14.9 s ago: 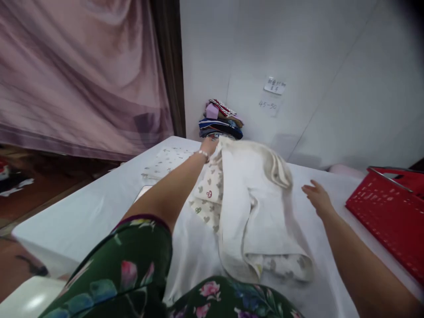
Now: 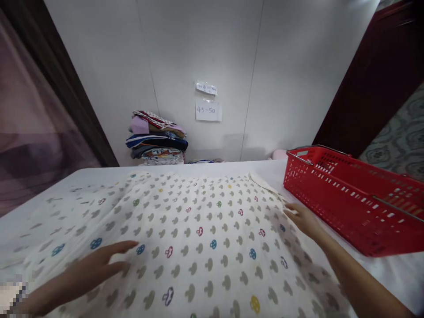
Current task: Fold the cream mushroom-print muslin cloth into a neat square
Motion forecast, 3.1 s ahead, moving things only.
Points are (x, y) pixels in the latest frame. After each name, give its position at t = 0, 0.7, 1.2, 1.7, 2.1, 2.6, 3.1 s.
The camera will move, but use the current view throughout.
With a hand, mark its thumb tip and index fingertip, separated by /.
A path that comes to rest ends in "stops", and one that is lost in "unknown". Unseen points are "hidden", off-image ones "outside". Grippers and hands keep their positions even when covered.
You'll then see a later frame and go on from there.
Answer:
cream mushroom-print muslin cloth: (199, 243) (187, 224) (190, 224) (199, 231) (191, 239) (176, 249) (180, 248)
left hand: (138, 257)/(146, 245) (225, 215)/(227, 217) (227, 203)/(229, 207) unknown
right hand: (285, 210)/(284, 206) (263, 185)/(263, 183) (253, 187)/(251, 190) (276, 196)/(272, 194) (269, 182)/(265, 185) (234, 213)/(231, 214) (232, 222)/(227, 218)

